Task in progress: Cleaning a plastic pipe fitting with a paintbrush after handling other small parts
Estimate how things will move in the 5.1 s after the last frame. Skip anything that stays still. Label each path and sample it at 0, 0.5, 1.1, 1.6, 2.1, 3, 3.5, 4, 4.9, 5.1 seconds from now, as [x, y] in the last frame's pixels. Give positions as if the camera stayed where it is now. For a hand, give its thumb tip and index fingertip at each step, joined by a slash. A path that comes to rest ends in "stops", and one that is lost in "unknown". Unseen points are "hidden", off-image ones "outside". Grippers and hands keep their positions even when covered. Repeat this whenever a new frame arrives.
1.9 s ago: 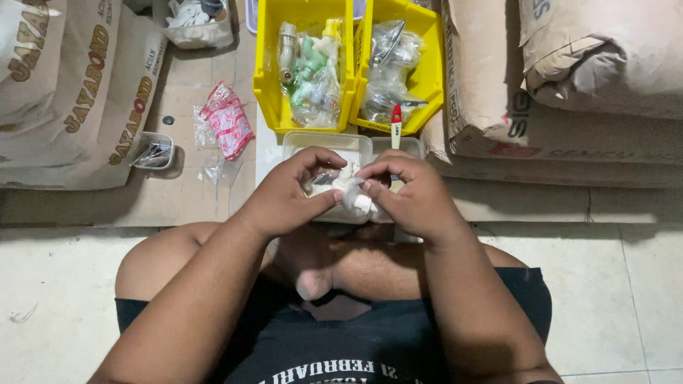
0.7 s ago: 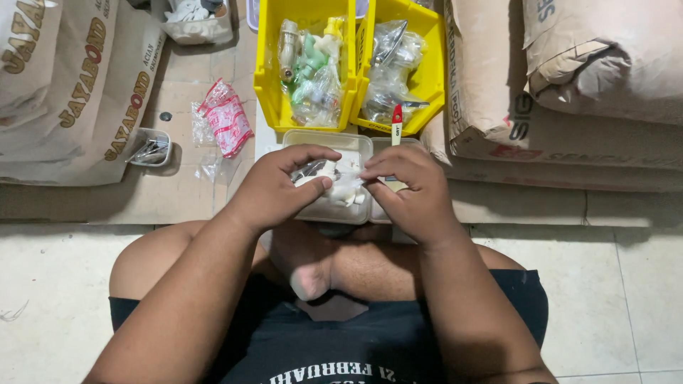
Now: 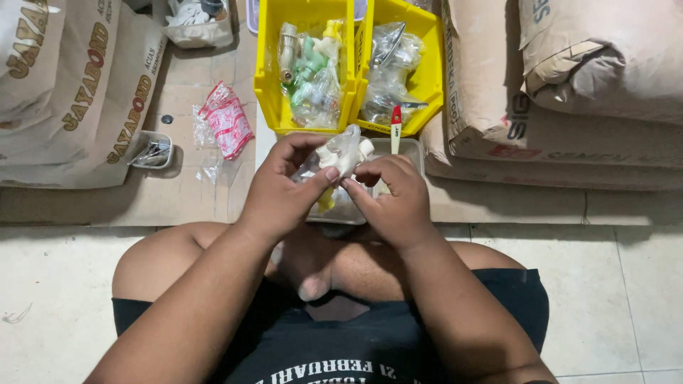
white plastic faucet with yellow handle: [337, 162] [326, 160] [335, 165] [334, 167] [339, 178] [344, 181] [340, 179] [342, 178] [338, 175] [334, 179]
clear plastic bag: [341, 154] [326, 148] [343, 157] [343, 161] [344, 175] [334, 188] [339, 187] [339, 189] [335, 184] [334, 186]
left hand: [334, 168]/[323, 138] [320, 166]/[310, 134] [332, 173]/[321, 137] [326, 175]/[324, 141] [330, 189]/[333, 148] [321, 192]/[333, 160] [332, 179]/[335, 161] [331, 182]/[334, 168] [318, 177]/[315, 171] [318, 178]/[320, 164]
right hand: [344, 178]/[355, 171] [378, 159]/[381, 158] [366, 166]/[364, 165] [349, 192]/[369, 153] [347, 203]/[353, 151] [359, 181]/[361, 177] [353, 184]/[353, 168] [347, 187]/[347, 172] [354, 188]/[356, 183] [348, 184]/[352, 174]

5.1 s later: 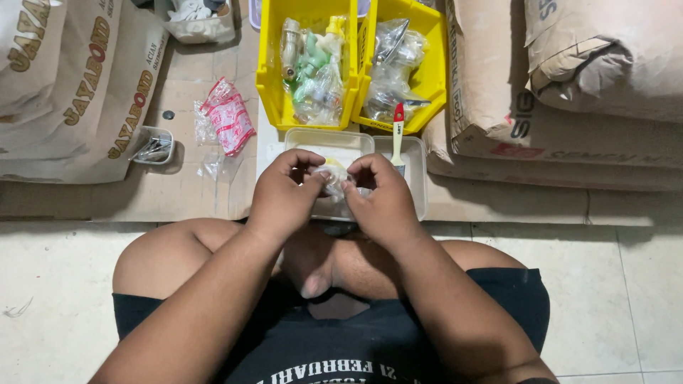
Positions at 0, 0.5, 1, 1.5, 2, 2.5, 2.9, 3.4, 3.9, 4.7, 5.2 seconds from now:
white plastic faucet with yellow handle: [334, 176] [333, 169] [347, 168] [356, 153] [356, 152] [350, 158] [341, 155] [352, 146] [368, 152] [390, 167] [391, 157]
clear plastic bag: [334, 183] [334, 173] [345, 186] [338, 168] [338, 162] [334, 168] [326, 166] [330, 156] [347, 163] [365, 188] [356, 166]
left hand: [318, 175]/[320, 162] [310, 162]/[311, 151] [327, 173]/[326, 154] [312, 160]/[307, 150] [338, 176]/[310, 158] [311, 171]/[311, 163] [300, 170]/[301, 162] [295, 156]/[297, 142] [303, 166]/[294, 142] [331, 183]/[346, 172] [314, 158]/[301, 160]
right hand: [349, 181]/[353, 171] [356, 177]/[363, 160] [361, 163]/[355, 146] [379, 152]/[376, 144] [375, 154]/[382, 144] [366, 164]/[381, 152] [360, 159]/[365, 148] [373, 151]/[378, 141] [394, 155]/[400, 137] [411, 162]/[411, 141] [414, 156]/[415, 138]

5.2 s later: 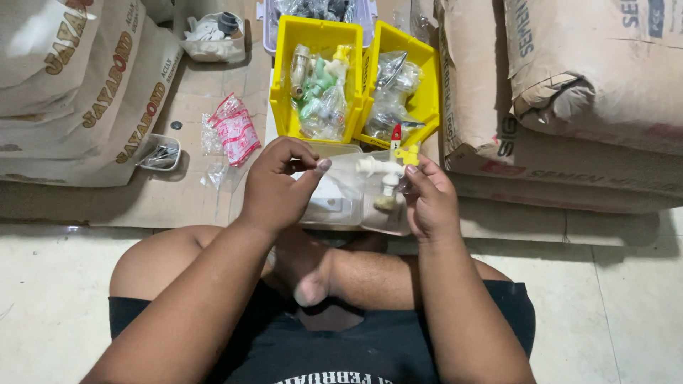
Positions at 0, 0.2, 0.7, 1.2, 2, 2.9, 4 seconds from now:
white plastic faucet with yellow handle: [388, 169] [387, 167] [392, 163] [398, 161] [391, 162] [360, 175] [361, 169]
left hand: [322, 163]/[310, 164] [324, 169]/[307, 145] [320, 162]/[315, 164] [323, 174]/[320, 169] [333, 173]/[320, 159] [332, 205]/[319, 190] [361, 198]/[349, 164]
right hand: [409, 168]/[410, 153] [407, 166]/[407, 153] [413, 163]/[414, 150] [419, 160]/[422, 147] [411, 164]/[417, 151] [392, 174]/[396, 158] [370, 185]/[379, 154]

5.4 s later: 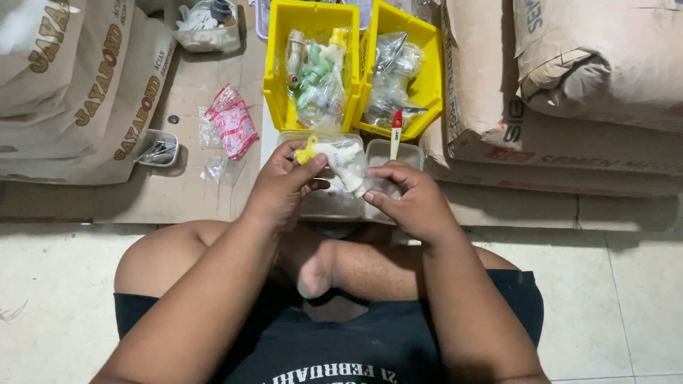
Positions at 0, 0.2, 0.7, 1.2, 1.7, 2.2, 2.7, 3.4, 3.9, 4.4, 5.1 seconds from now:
white plastic faucet with yellow handle: [336, 163] [335, 187] [334, 172] [328, 164] [329, 178] [324, 167] [340, 197] [349, 185] [351, 188] [352, 185] [355, 180]
clear plastic bag: [350, 169] [355, 187] [365, 170] [369, 158] [364, 175] [356, 154] [359, 176] [368, 171] [369, 181] [359, 187] [366, 182]
left hand: [325, 157]/[317, 144] [330, 185]/[326, 168] [330, 177]/[322, 157] [320, 175]/[311, 153] [322, 192]/[316, 166] [314, 176]/[302, 153] [339, 207]/[333, 178] [359, 193]/[354, 170] [357, 193]/[356, 179] [351, 192]/[353, 173] [356, 172]/[355, 172]
right hand: [368, 196]/[368, 174] [372, 202]/[366, 182] [399, 164]/[402, 163] [449, 146]/[432, 142] [411, 160]/[424, 146] [388, 174]/[418, 130] [387, 176]/[404, 149] [396, 171]/[409, 162] [361, 194]/[364, 158] [367, 186]/[364, 182] [364, 180]/[364, 172]

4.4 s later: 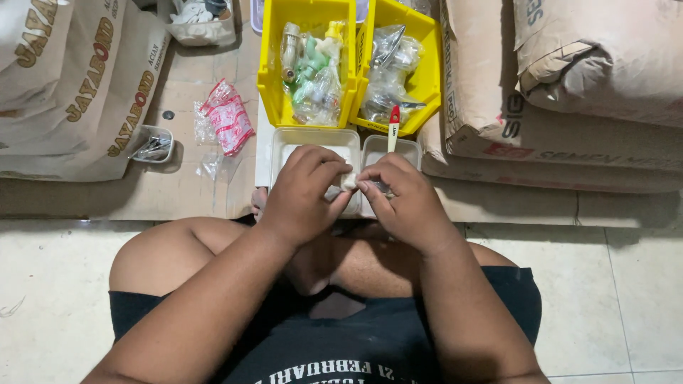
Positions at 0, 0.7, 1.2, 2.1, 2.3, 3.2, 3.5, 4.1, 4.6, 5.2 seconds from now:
white plastic faucet with yellow handle: [347, 181] [349, 176] [347, 182] [342, 178] [347, 184] [348, 187] [361, 193] [344, 182] [357, 190] [349, 176]
clear plastic bag: [353, 182] [361, 178] [361, 182] [358, 180] [362, 183] [353, 186] [364, 191] [348, 181] [361, 188] [351, 175]
left hand: [346, 188]/[347, 169] [350, 168]/[349, 168] [350, 175]/[348, 174] [345, 179]/[347, 164] [350, 186]/[352, 171] [349, 190]/[354, 175] [360, 189]/[365, 184] [345, 187]/[346, 168] [357, 192]/[361, 182] [349, 178]/[349, 164]
right hand: [362, 182]/[358, 178] [359, 176]/[359, 168] [359, 186]/[356, 175] [357, 184]/[351, 171] [364, 182]/[357, 175] [360, 186]/[360, 176] [365, 191]/[361, 184] [355, 185]/[350, 173] [365, 190]/[374, 182] [352, 181]/[360, 166]

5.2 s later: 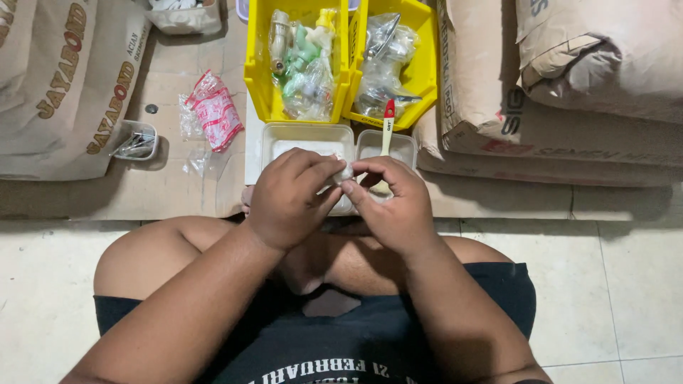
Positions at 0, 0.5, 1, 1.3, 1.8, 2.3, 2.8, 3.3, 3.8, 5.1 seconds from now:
white plastic faucet with yellow handle: [343, 175] [350, 179] [352, 177] [345, 174] [344, 172] [341, 144] [283, 146] [275, 158] [279, 164] hidden
clear plastic bag: [345, 174] [353, 177] [353, 175] [347, 173] [345, 171] [343, 140] [284, 149] [279, 158] [282, 165] hidden
left hand: [343, 177]/[342, 163] [349, 180]/[351, 167] [348, 167]/[353, 172] [342, 165]/[343, 163] [343, 165]/[343, 161] [336, 168]/[345, 141] [284, 136]/[273, 124] [270, 134]/[262, 129] [263, 141]/[264, 141] [312, 87]/[309, 53]
right hand: [346, 181]/[353, 165] [362, 174]/[363, 168] [359, 174]/[364, 167] [351, 178]/[354, 166] [346, 171]/[347, 163] [358, 134]/[362, 118] [288, 167]/[290, 121] [277, 166]/[285, 140] [278, 170]/[287, 145] [315, 47]/[302, 10]

